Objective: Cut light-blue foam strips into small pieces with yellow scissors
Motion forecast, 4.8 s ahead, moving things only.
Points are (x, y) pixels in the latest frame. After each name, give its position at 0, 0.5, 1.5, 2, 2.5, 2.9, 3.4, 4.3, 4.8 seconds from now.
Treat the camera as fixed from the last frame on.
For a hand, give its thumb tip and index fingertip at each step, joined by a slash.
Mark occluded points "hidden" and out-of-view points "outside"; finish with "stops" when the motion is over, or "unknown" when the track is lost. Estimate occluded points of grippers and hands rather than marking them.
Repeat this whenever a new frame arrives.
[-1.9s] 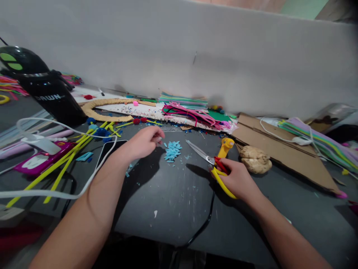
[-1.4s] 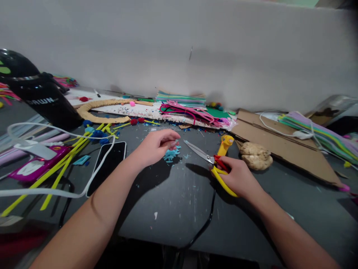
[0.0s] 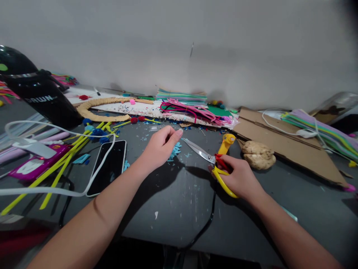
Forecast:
right hand: (216, 171)/(217, 170) (216, 171)/(215, 169) (214, 171)/(216, 171) (217, 172)/(218, 172) (214, 172)/(220, 174) stops

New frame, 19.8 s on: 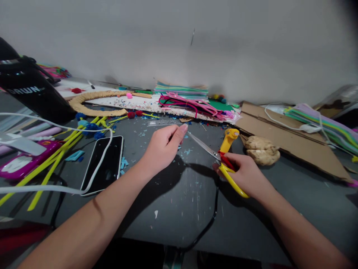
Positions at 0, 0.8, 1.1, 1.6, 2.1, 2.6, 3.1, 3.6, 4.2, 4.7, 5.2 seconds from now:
left hand: (187, 127)/(180, 145) (187, 128)/(181, 142) (188, 129)/(181, 143) (187, 129)/(181, 142) (187, 130)/(180, 142) (188, 130)/(182, 141) (186, 129)/(180, 141) (188, 130)/(183, 141) (174, 132)/(167, 140) (146, 124)/(145, 125) (123, 166)/(128, 160)

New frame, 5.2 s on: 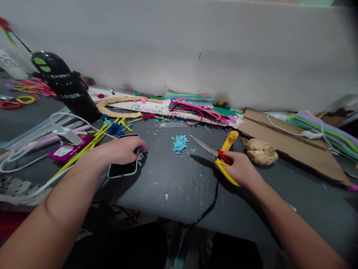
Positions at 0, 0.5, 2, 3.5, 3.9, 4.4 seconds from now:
short light-blue foam strip: hidden hidden (146, 156) (180, 132) (187, 136) (188, 135)
left hand: (140, 157)/(144, 153) (140, 156)/(144, 154) (140, 163)/(140, 163) (183, 133)/(181, 132) (189, 136)/(186, 139) (189, 133)/(185, 137)

